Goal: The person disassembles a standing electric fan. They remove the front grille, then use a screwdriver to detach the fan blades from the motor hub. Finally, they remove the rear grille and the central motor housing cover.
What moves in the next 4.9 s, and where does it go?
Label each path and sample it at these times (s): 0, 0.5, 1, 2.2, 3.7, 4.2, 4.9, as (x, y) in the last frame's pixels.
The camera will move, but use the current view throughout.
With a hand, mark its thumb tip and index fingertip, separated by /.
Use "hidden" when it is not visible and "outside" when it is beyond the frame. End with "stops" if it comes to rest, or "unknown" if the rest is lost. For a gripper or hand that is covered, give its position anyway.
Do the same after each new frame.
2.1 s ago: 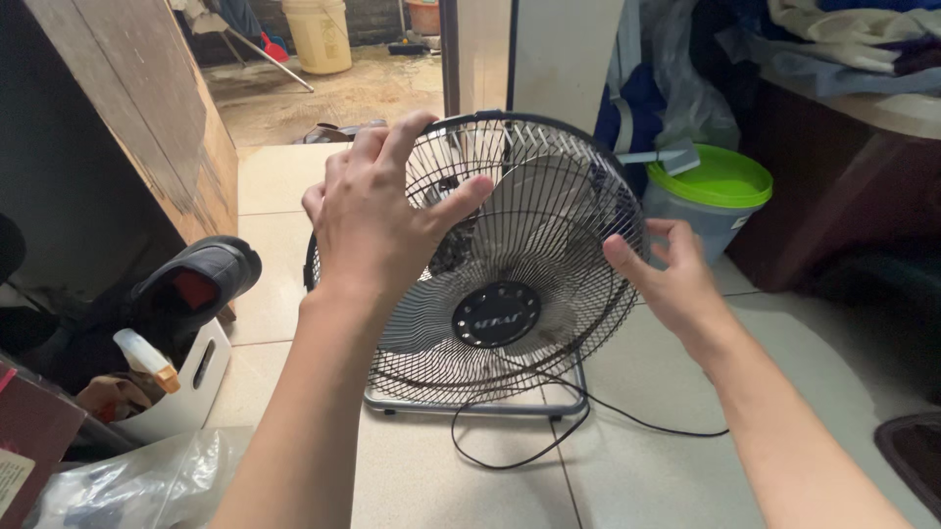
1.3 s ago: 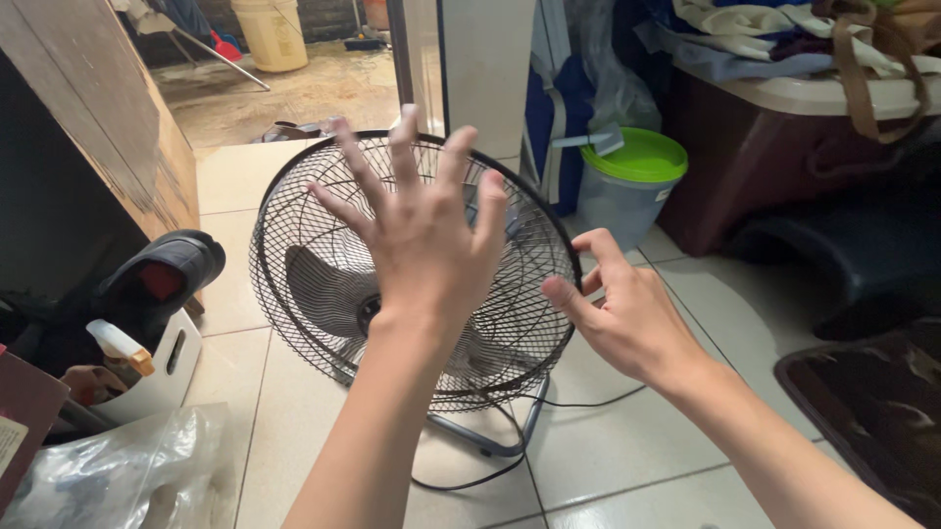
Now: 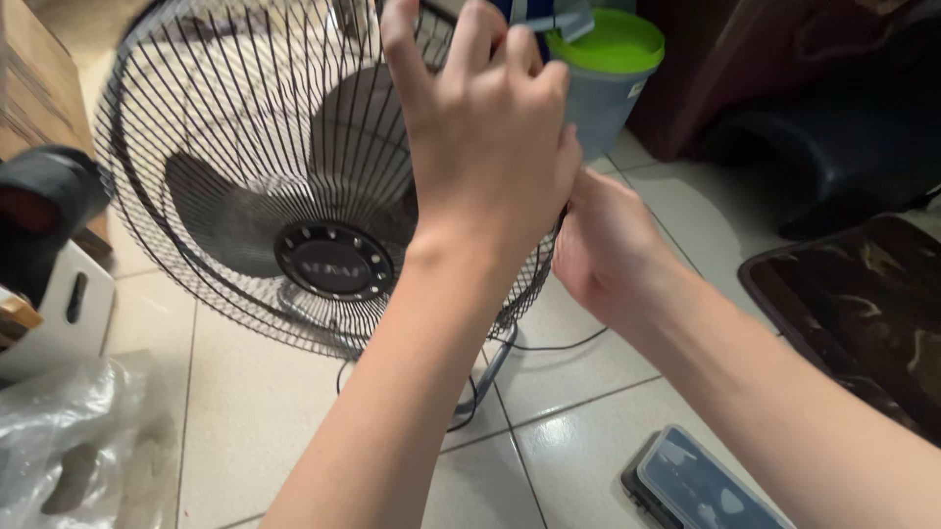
black electric floor fan: (346, 184) (338, 178) (334, 176) (322, 183) (336, 255) (329, 244) (344, 237)
round front wire grille with logo: (332, 228) (328, 225) (327, 227) (340, 220) (354, 256) (356, 251) (366, 246)
left hand: (559, 125)/(542, 93) (542, 113)/(541, 96) (547, 112)/(545, 91) (180, 69)/(94, 69) (165, 155)/(194, 220) (99, 165)/(192, 156) (162, 156)/(191, 212)
right hand: (560, 141)/(510, 144) (549, 149)/(517, 155) (573, 150)/(560, 154) (307, 20)/outside (126, 219)/(163, 158) (170, 216)/(146, 141) (123, 220)/(135, 151)

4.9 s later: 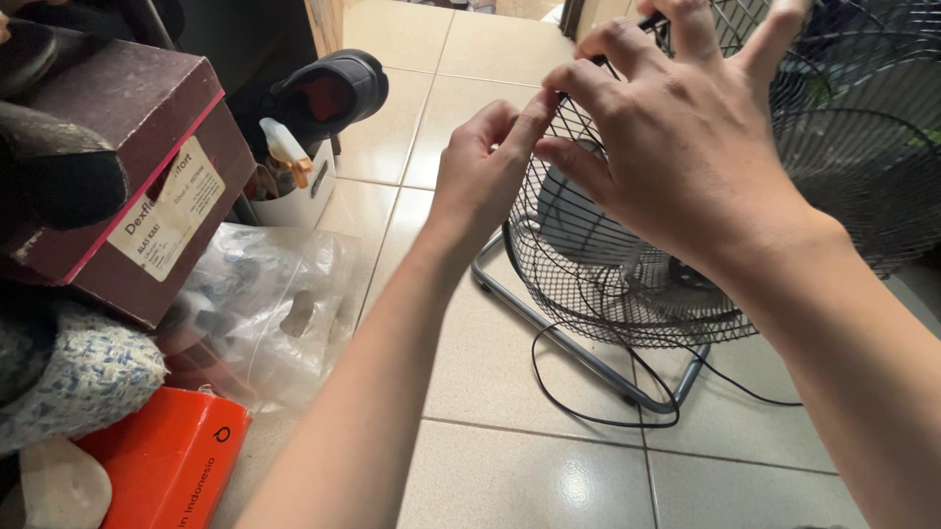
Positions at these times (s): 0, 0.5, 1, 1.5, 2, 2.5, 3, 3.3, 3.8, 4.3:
black electric floor fan: (691, 220) (701, 178) (671, 175) (632, 176) (625, 180) (621, 183) (627, 173) (661, 178) (674, 186) (703, 188)
round front wire grille with logo: (713, 235) (713, 211) (676, 207) (629, 208) (617, 206) (605, 207) (632, 200) (662, 207) (694, 216) (730, 221)
left hand: (548, 104)/(522, 157) (493, 189)/(497, 186) (591, 277)/(523, 303) (642, 310)/(623, 309) (628, 306)/(634, 299) (616, 312)/(631, 303) (632, 307)/(649, 307) (588, 301)/(577, 304) (506, 276)/(511, 269) (542, 288)/(554, 298)
right hand: (538, 147)/(567, 94) (731, 192)/(758, 88) (854, 270)/(845, 263) (797, 316)/(734, 306) (703, 351)/(707, 329) (706, 346)/(713, 339) (723, 349)/(734, 323) (780, 299)/(767, 292) (790, 301)/(756, 309) (695, 290)/(692, 307)

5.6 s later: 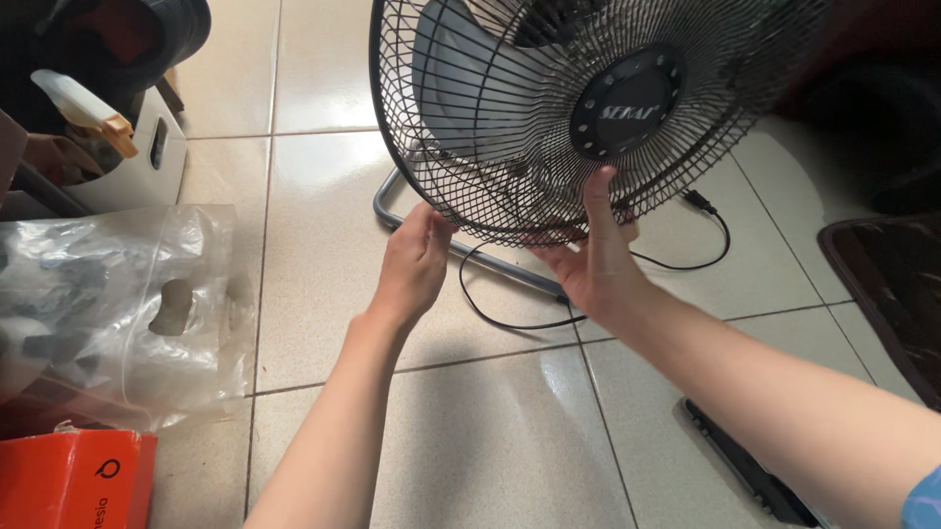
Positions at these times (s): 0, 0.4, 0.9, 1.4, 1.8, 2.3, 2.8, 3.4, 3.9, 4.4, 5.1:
black electric floor fan: (581, 73) (574, 79) (593, 97) (596, 91) (590, 81) (554, 47) (550, 48) (536, 52) (537, 54) (529, 56) (529, 56)
round front wire grille with logo: (620, 96) (614, 97) (642, 102) (647, 96) (630, 92) (597, 80) (595, 73) (585, 83) (599, 92) (601, 99) (622, 88)
left hand: (451, 213)/(457, 223) (426, 213)/(457, 228) (450, 209)/(472, 232) (454, 219)/(458, 260) (429, 210)/(452, 204) (368, 132)/(362, 152) (372, 114)/(351, 135) (367, 121)/(353, 156) (370, 143)/(389, 163) (355, 143)/(364, 162) (394, 175)/(420, 183)
right hand: (607, 172)/(573, 191) (638, 210)/(535, 213) (647, 216)/(520, 192) (645, 214)/(550, 203) (683, 179)/(615, 165) (806, 41)/(729, 47) (773, 31)/(750, 70) (772, 30)/(707, 91) (830, 14)/(766, 71) (815, 28)/(750, 68) outside

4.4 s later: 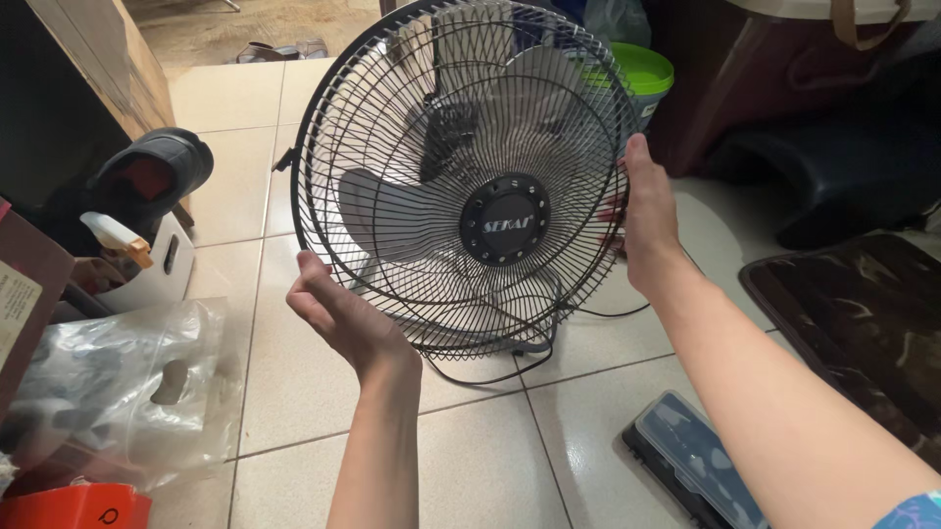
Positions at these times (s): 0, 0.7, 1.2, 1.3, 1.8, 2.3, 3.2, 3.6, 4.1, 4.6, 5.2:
round front wire grille with logo: (497, 203) (518, 190) (508, 177) (506, 170) (536, 185) (679, 192) (764, 309) (729, 314) (701, 305) (695, 305) (695, 297)
left hand: (309, 255)/(325, 264) (354, 270)/(376, 274) (330, 253)/(349, 270) (325, 244)/(348, 254) (350, 263)/(384, 257) (428, 242)/(501, 234) (610, 255)/(625, 259) (595, 282)/(612, 281) (597, 289)/(601, 273) (595, 291)/(589, 274) (596, 300)/(580, 290)
right hand: (641, 141)/(619, 165) (651, 68)/(644, 106) (669, 36)/(660, 61) (676, 31)/(661, 60) (716, 16)/(677, 92) outside/(878, 116) outside/(902, 296) (873, 318)/(852, 302) (823, 330)/(833, 309) (808, 341)/(825, 314) (712, 204)/(723, 188)

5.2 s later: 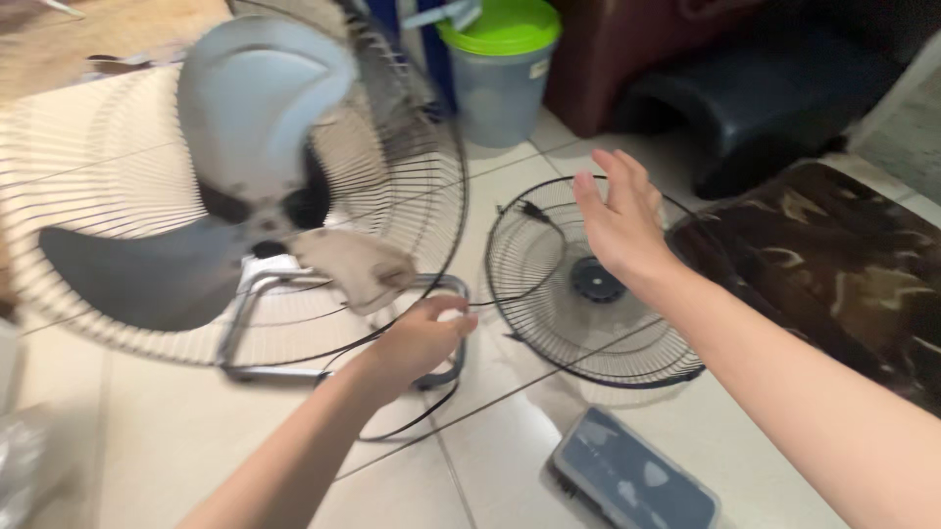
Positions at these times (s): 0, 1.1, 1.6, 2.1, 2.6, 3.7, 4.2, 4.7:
black electric floor fan: (257, 213) (342, 202) (343, 197) (360, 194) (355, 199) (333, 202) (314, 213) (293, 229)
three-blade metal fan rotor: (268, 228) (268, 228) (268, 228) (268, 228) (268, 228) (268, 228) (220, 287) (248, 294)
left hand: (473, 316)/(463, 300) (431, 353)/(414, 304) (424, 326)/(436, 326) (311, 332)/(321, 332) (311, 355)/(308, 356) outside/(2, 288) (94, 352)/(114, 342) (224, 325)/(222, 343)
right hand: (582, 180)/(599, 155) (490, 315)/(479, 295) (445, 299)/(417, 270) (455, 318)/(468, 295) (460, 324)/(453, 300) (451, 112)/(391, 141) (412, 214)/(402, 175) (415, 292)/(426, 248)

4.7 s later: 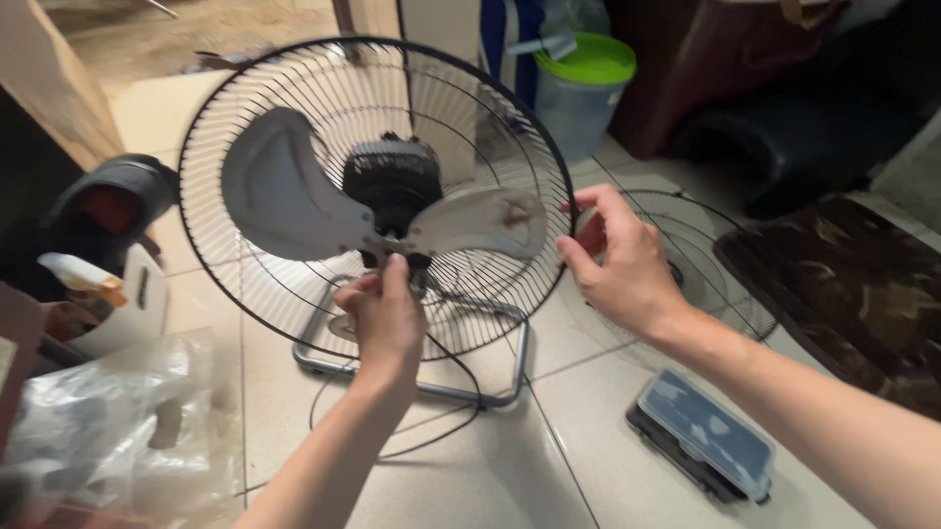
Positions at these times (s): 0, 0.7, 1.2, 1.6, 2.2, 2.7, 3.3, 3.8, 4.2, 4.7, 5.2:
black electric floor fan: (385, 213) (398, 237) stops
three-blade metal fan rotor: (391, 247) (470, 217) (470, 217) (470, 217) (470, 217) (470, 217) (401, 244) (408, 246) (401, 242) (393, 252) (392, 252)
black tool case with clear lid: (701, 435) (701, 435) (732, 418) (734, 418) (722, 408) (727, 407) (727, 407) (727, 407) hidden hidden hidden
small black and silver screwdriver: hidden hidden hidden hidden hidden (766, 367) (654, 199) (545, 192) (487, 234) (473, 236) (461, 244)
left hand: (396, 259)/(377, 280) (706, 318)/(686, 277) (672, 453)/(709, 381) (689, 410)/(713, 382) (692, 340)/(683, 332) (663, 307)/(673, 321) (483, 264)/(493, 262) (414, 239)/(437, 241) (381, 234)/(427, 259) (382, 245)/(416, 249) (383, 241)/(417, 244)
right hand: (557, 240)/(568, 208) (706, 296)/(704, 249) (760, 433)/(750, 428) (755, 466)/(731, 452) (744, 457)/(741, 444) (776, 374)/(776, 366) (672, 215)/(654, 219) (555, 201)/(547, 189) (506, 248)/(489, 231) (473, 248)/(448, 224) (456, 255)/(432, 238)

